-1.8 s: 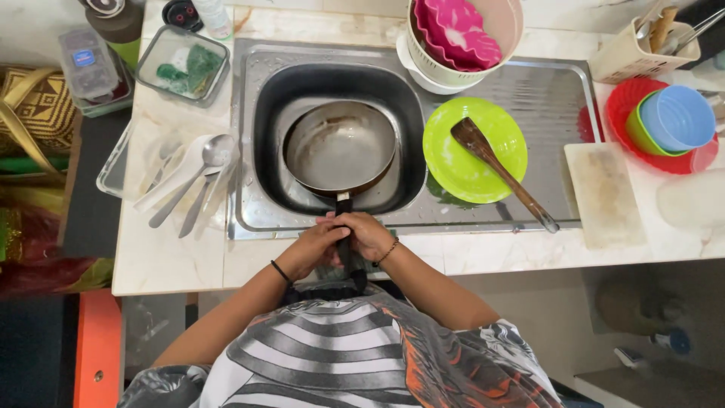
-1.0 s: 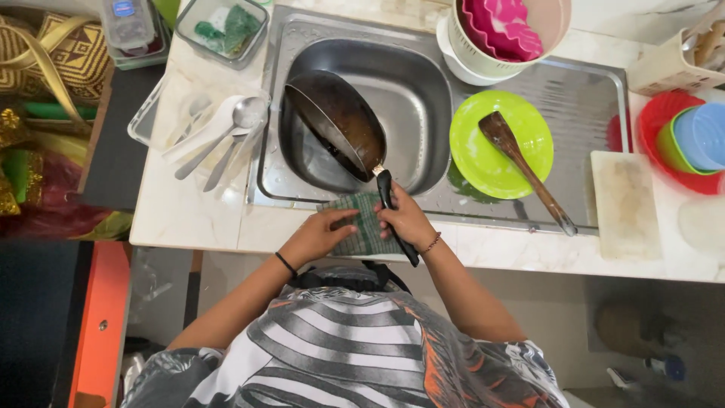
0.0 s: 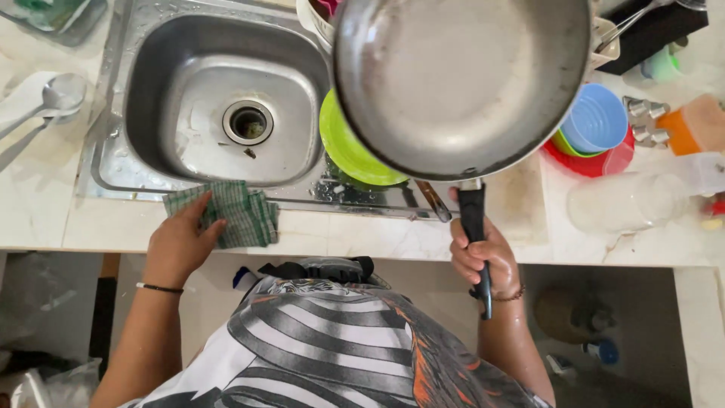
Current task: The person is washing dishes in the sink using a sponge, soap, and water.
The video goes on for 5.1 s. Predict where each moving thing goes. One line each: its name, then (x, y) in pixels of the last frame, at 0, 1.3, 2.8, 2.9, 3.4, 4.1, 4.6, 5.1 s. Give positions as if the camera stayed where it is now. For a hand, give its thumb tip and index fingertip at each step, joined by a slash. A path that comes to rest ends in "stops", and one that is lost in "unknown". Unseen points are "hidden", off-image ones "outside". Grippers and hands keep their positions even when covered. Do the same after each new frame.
metal frying pan with black handle: (462, 79) (513, 38) (472, 59) stops
green checked dishcloth: (227, 214) (236, 222) (246, 204) (249, 205) (253, 217) stops
lime green plate: (357, 150) (357, 150) (394, 127) (397, 128) (389, 129) (268, 100) (242, 103) (222, 102)
wooden spatula: (433, 199) (433, 199) (423, 155) (426, 157) (419, 163) (295, 118) (263, 125) (236, 124)
left hand: (224, 225)/(210, 193) (235, 232)/(219, 210) (249, 232)/(232, 204) (249, 234)/(233, 206) (214, 263)/(215, 233) (131, 242)/(135, 212) (144, 217)/(145, 188) (169, 221)/(171, 194)
right hand: (472, 248)/(453, 194) (508, 133)/(487, 112) (443, 158)/(440, 153) (439, 159)/(436, 160) (427, 167)/(424, 173) (312, 129)/(313, 139) (277, 128)/(280, 134) (239, 147)/(249, 120)

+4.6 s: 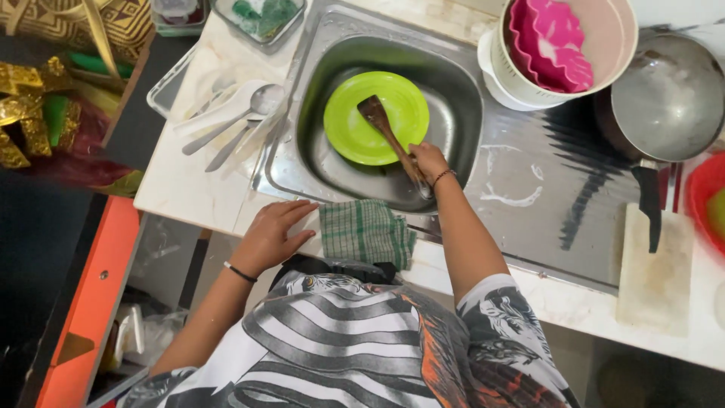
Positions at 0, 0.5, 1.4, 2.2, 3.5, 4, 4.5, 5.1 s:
green checked dishcloth: (366, 233) (366, 233) (533, 239) (598, 239) (361, 207) (358, 229) (363, 233) (363, 233)
white colander stack with pink bowls: (561, 45) (561, 45) (561, 45) (561, 45) (561, 45) (561, 45) (561, 45) (587, 40)
pink scalloped bowl: (556, 41) (556, 41) (556, 41) (556, 41) (556, 41) (556, 41) (556, 41) (585, 38)
left hand: (311, 231)/(315, 205) (319, 233)/(325, 209) (311, 212)/(310, 190) (307, 212)/(303, 199) (311, 216)/(302, 178) (337, 258)/(350, 224) (347, 225)/(353, 200) (477, 72)/(458, 51)
right hand: (407, 146)/(407, 152) (393, 173)/(405, 147) (518, 234)/(538, 233) (633, 229)/(631, 228) (349, 230)/(355, 199) (391, 257)/(391, 240) (538, 209)/(546, 191) (638, 67)/(610, 49)

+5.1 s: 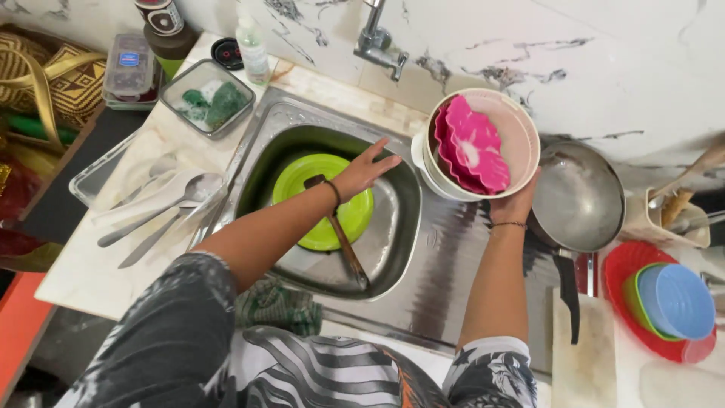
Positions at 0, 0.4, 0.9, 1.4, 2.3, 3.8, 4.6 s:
white colander stack with pink bowls: (478, 145) (484, 146) (376, 171) (352, 181) (305, 168) (303, 159) (304, 160)
pink scalloped bowl: (476, 144) (476, 146) (365, 172) (344, 184) (300, 169) (298, 159) (279, 151)
chrome faucet: (378, 43) (378, 43) (378, 43) (378, 43) (378, 43) (367, 35) (353, 32)
left hand: (395, 160)/(387, 139) (443, 134)/(426, 129) (324, 168)/(330, 157) (301, 183)/(308, 171) (256, 169)/(262, 160) (267, 173)/(259, 157) (273, 174)/(264, 156)
right hand: (538, 166)/(517, 148) (524, 158)/(512, 139) (431, 186)/(418, 169) (404, 191)/(392, 178) (363, 176)/(348, 169) (383, 72)/(396, 51) (270, 189)/(268, 176)

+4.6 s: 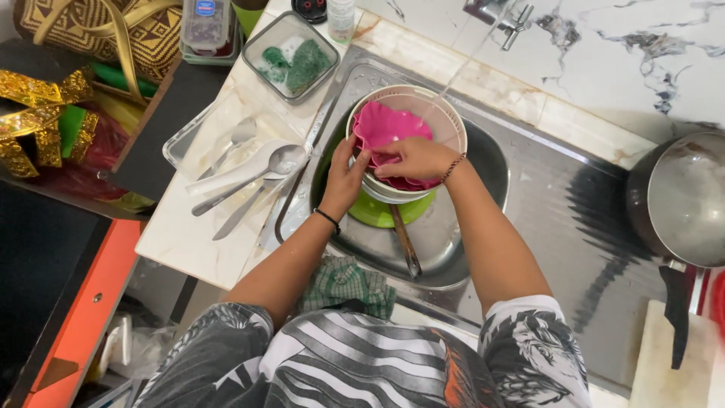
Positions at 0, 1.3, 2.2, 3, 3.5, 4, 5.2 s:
white colander stack with pink bowls: (406, 143) (356, 133) stops
pink scalloped bowl: (393, 136) (428, 122) (410, 103) (403, 122) (438, 131) (442, 132) (408, 122)
left hand: (368, 154)/(356, 133) (381, 134)/(381, 127) (363, 123)/(358, 104) (353, 132)/(363, 117) (383, 149)/(380, 117) (386, 151)/(378, 117) (372, 143)/(373, 127)
right hand: (376, 174)/(368, 158) (432, 180)/(421, 163) (453, 117)/(471, 83) (452, 127)/(455, 112) (486, 139)/(496, 119) (496, 136)/(505, 116) (456, 119)/(470, 95)

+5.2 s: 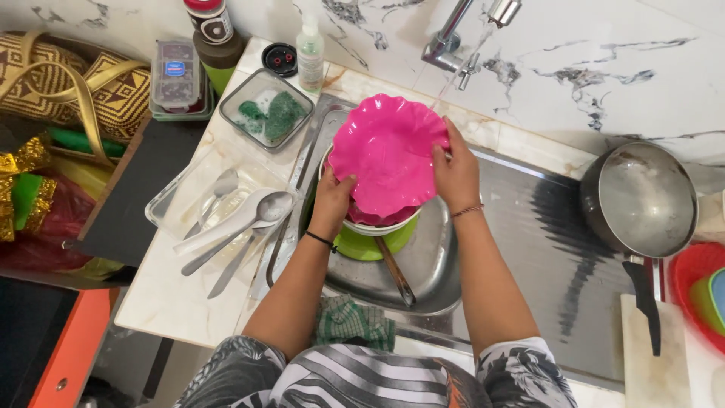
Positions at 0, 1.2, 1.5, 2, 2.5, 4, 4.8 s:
pink scalloped bowl: (389, 154) (390, 181) (381, 167) (387, 140) (410, 118) (408, 125) (385, 135)
left hand: (357, 176)/(355, 161) (338, 163)/(350, 152) (337, 160)/(342, 145) (352, 168)/(328, 140) (350, 169)/(330, 141) (376, 185)/(350, 145) (352, 168)/(336, 143)
right hand: (432, 148)/(440, 125) (408, 223)/(392, 213) (410, 173)/(409, 169) (404, 102)/(405, 115) (452, 79)/(446, 94) (457, 88)/(445, 97) (420, 131)/(414, 136)

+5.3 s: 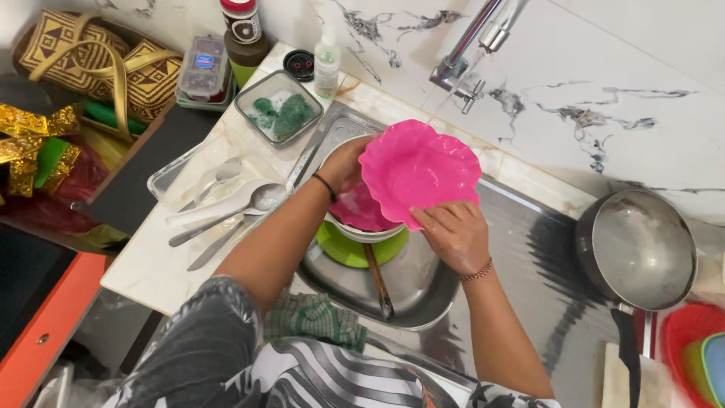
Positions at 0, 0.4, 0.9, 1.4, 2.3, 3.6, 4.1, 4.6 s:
pink scalloped bowl: (419, 173) (464, 189) (405, 172) (390, 168) (420, 189) (376, 156) (394, 145) (401, 144)
left hand: (376, 136)/(391, 141) (430, 139)/(437, 128) (368, 173)/(379, 172) (350, 171)/(364, 167) (366, 149)/(399, 156) (329, 142)/(355, 146) (340, 140)/(359, 143) (352, 138)/(360, 138)
right hand: (422, 224)/(411, 211) (461, 239)/(449, 224) (407, 231)/(406, 199) (362, 219)/(389, 182) (417, 240)/(412, 230) (402, 150)/(410, 143) (418, 124)/(428, 127) (436, 123)/(438, 124)

